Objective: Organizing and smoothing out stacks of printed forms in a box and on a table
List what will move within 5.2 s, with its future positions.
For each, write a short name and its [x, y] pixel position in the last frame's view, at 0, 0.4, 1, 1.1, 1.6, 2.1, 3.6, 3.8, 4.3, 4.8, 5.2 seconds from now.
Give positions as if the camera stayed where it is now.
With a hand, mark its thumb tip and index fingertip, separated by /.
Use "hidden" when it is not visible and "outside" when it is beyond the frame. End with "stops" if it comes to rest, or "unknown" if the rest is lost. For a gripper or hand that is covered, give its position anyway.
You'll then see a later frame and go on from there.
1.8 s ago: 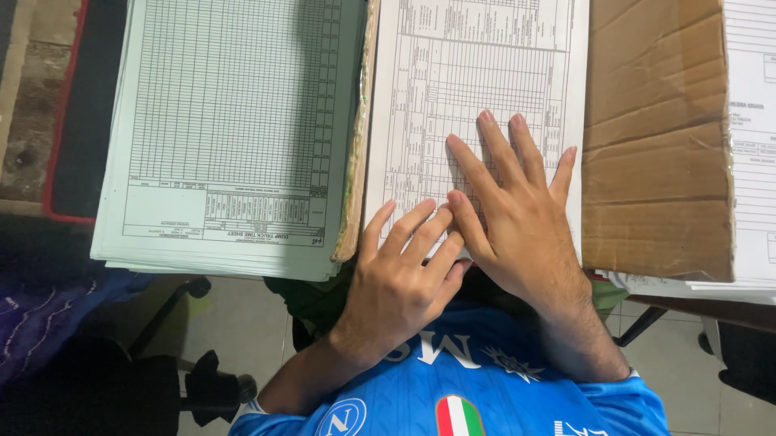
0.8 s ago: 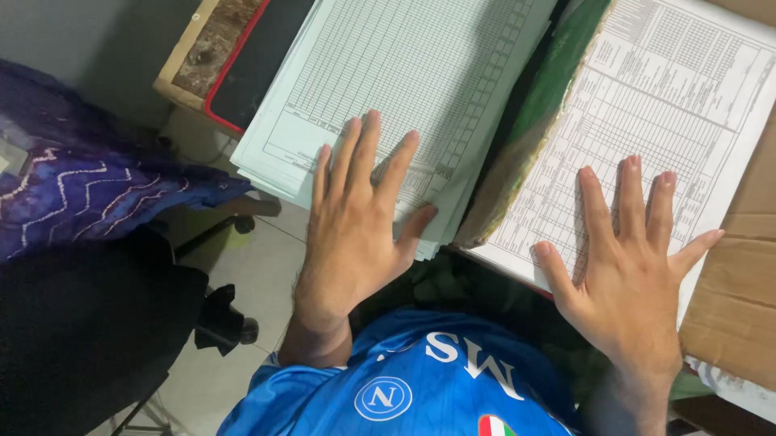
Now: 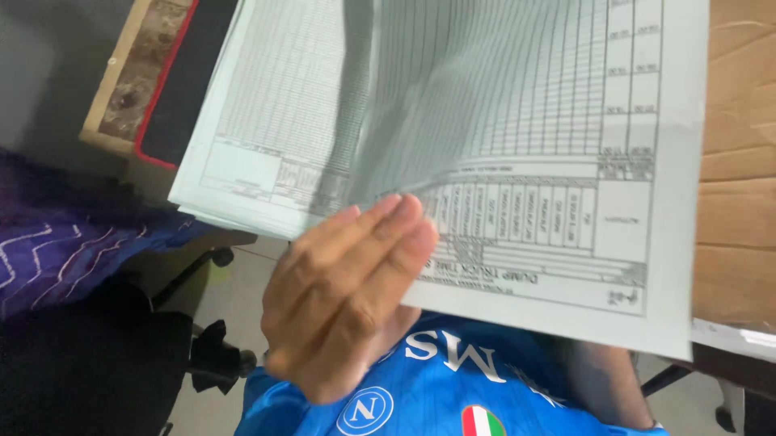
pale green time sheet: [521, 145] [420, 123] [439, 118] [439, 114] [441, 106] [442, 107] [447, 97] stops
white delivery receipt form: [709, 185] [709, 185] [709, 185] [709, 185] [709, 185] [709, 185] [709, 185] [709, 185] [709, 185] [709, 185] [735, 202]
left hand: [423, 248]/[420, 239] [406, 241]/[415, 236] [421, 270]/[420, 195] [420, 267]/[421, 191] [424, 249]/[429, 179] [424, 248]/[429, 179] [415, 187]/[424, 122] [420, 183]/[427, 113] [449, 202]/[434, 108] stops
right hand: [528, 245]/[567, 185] [485, 253]/[505, 272] [478, 250]/[459, 238] [471, 252]/[460, 240] [454, 248]/[449, 235] [454, 244]/[450, 228] [426, 183]/[453, 125] [426, 185]/[454, 126] [434, 247]/[467, 189] [603, 276]/[659, 255] [650, 269]/[698, 247]

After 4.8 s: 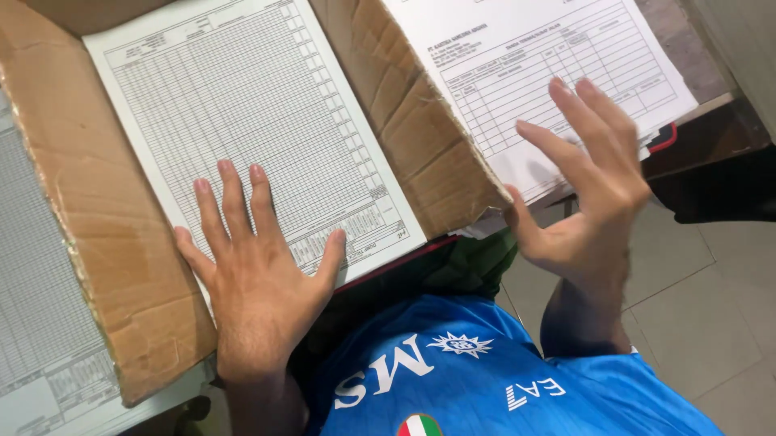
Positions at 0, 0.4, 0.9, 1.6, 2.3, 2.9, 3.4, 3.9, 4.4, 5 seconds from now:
white delivery receipt form: [521, 48] [539, 49] [529, 58] [346, 142] [248, 162] [240, 152] [241, 152] [243, 153] stops
left hand: [339, 233]/[251, 165] [340, 234]/[253, 165] [339, 232]/[249, 166] [275, 243]/[192, 205] [265, 323]/[277, 308] [279, 312]/[281, 288] [265, 309]/[270, 289] [282, 308]/[272, 288] [285, 302]/[281, 293] [265, 263]/[250, 226]
right hand: [498, 194]/[521, 142] [527, 155]/[542, 112] [568, 194]/[583, 201] [346, 304]/[339, 307] [327, 288]/[320, 291] [315, 281]/[305, 281] [319, 284]/[314, 274] [322, 287]/[316, 268] [290, 286]/[265, 238] [289, 257]/[256, 206]

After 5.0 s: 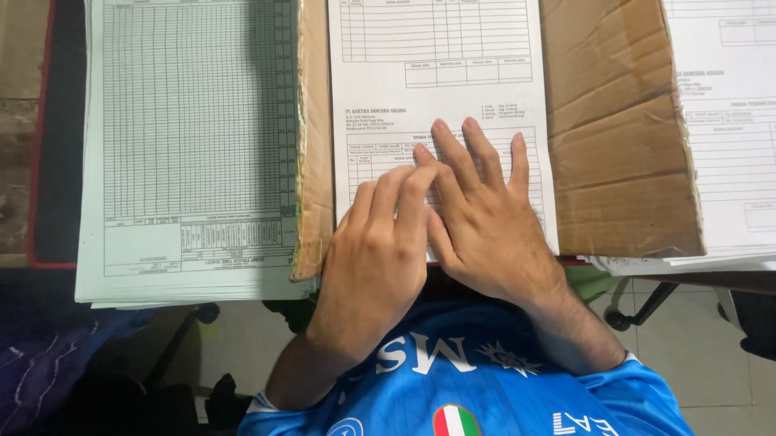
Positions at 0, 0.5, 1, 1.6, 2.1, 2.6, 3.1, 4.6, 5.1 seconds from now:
pale green time sheet: [196, 143] [196, 143] [196, 143] [196, 143] [196, 143] [196, 143] [188, 147] [447, 125] [445, 118]
left hand: [423, 209]/[432, 169] [435, 197]/[419, 128] [455, 204]/[424, 125] [459, 287]/[440, 204] [283, 284]/[271, 265] [285, 255]/[233, 193] [162, 259]/[156, 189] [469, 250]/[499, 224] [489, 261]/[490, 209]
right hand: [428, 214]/[421, 154] [436, 219]/[429, 144] [436, 267]/[459, 171] [450, 185]/[440, 121] [441, 190]/[437, 122] [440, 192]/[437, 127] [432, 192]/[431, 129] [549, 265]/[531, 283] [533, 270]/[522, 278]

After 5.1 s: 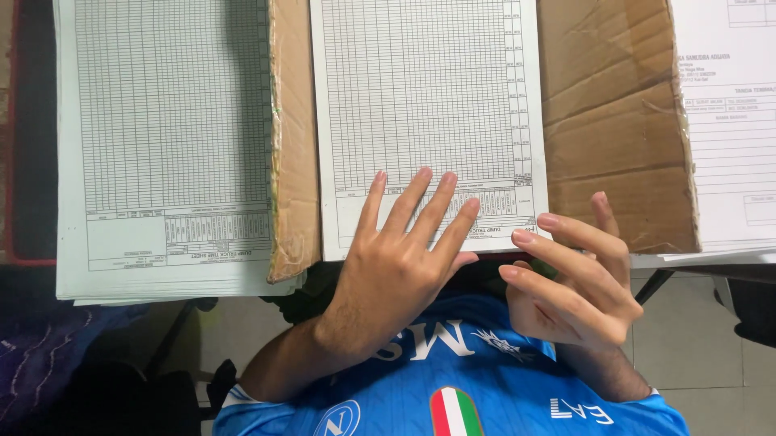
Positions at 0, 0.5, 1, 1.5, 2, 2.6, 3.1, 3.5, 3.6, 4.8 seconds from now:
open cardboard box: [456, 103] [456, 103] [456, 103] [456, 103] [456, 103] [456, 103] [456, 103] [441, 97] [454, 100] [453, 96]
left hand: [476, 253]/[477, 200] [474, 254]/[477, 201] [472, 253]/[478, 199] [470, 245]/[457, 226] [460, 253]/[455, 219] [430, 251]/[420, 212] [267, 116]/outside outside outside [266, 143]/[350, 122]
right hand: [520, 265]/[508, 273] [508, 256]/[496, 264] [504, 247]/[489, 252] [451, 234]/[440, 220] [428, 219]/[406, 161] [423, 209]/[411, 137] [738, 66]/[698, 35] unknown

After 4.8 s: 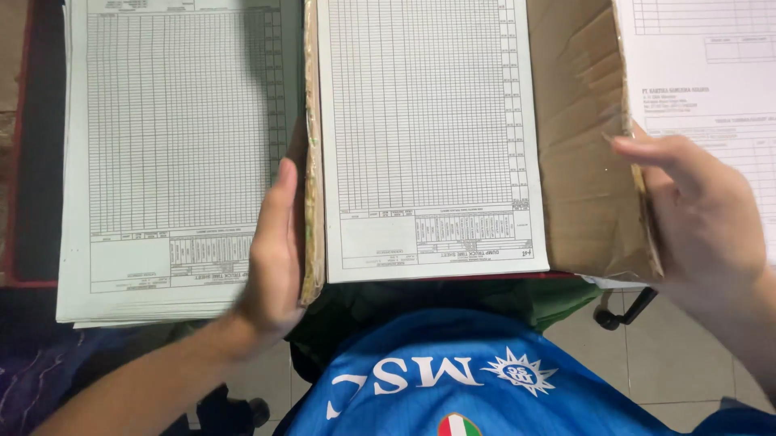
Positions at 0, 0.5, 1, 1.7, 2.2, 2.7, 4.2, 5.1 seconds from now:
white delivery receipt form: [709, 103] [709, 103] [709, 103] [709, 103] [709, 103] [709, 103] outside [637, 156]
left hand: [284, 170]/[361, 149] [282, 315]/[300, 214] [352, 358]/[301, 235] [461, 279]/[465, 221] [446, 261]/[427, 190] [434, 228]/[428, 172] [473, 232]/[464, 149] [460, 267]/[477, 289]
right hand: [610, 204]/[617, 160] [568, 316]/[575, 222] [551, 333]/[591, 230] [497, 297]/[484, 277] [418, 236]/[408, 169] [439, 225]/[428, 161] outside [549, 299]/[522, 285]

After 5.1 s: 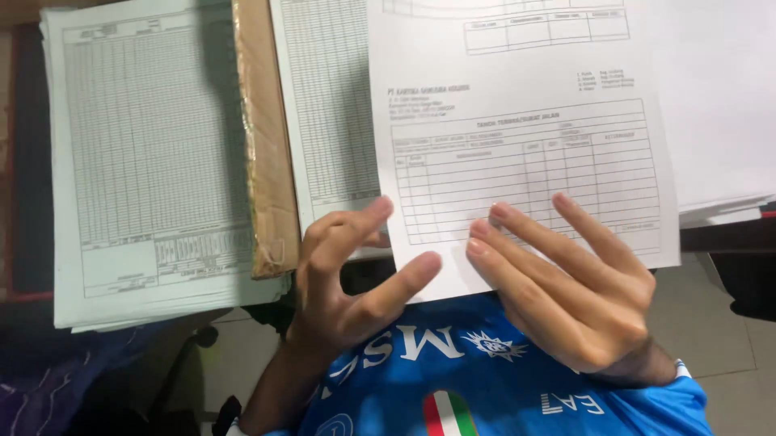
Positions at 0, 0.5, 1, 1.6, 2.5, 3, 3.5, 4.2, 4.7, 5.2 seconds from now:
white delivery receipt form: [515, 103] [405, 114] [373, 119] [374, 121] [376, 119] stops
left hand: [422, 242]/[429, 254] [359, 252]/[367, 245] [368, 242]/[381, 224] [378, 266]/[375, 237] [408, 263]/[390, 205] [403, 261]/[391, 206] [406, 267]/[392, 208] [377, 217]/[386, 203] [381, 234]/[388, 204] [381, 231]/[390, 205]
right hand: [492, 254]/[469, 245] [416, 262]/[392, 243] [411, 236]/[394, 225] [392, 257]/[400, 219] [408, 262]/[411, 217] [413, 260]/[411, 223] [411, 265]/[411, 226] [402, 261]/[413, 220] [394, 271]/[412, 223] [397, 265]/[411, 223]

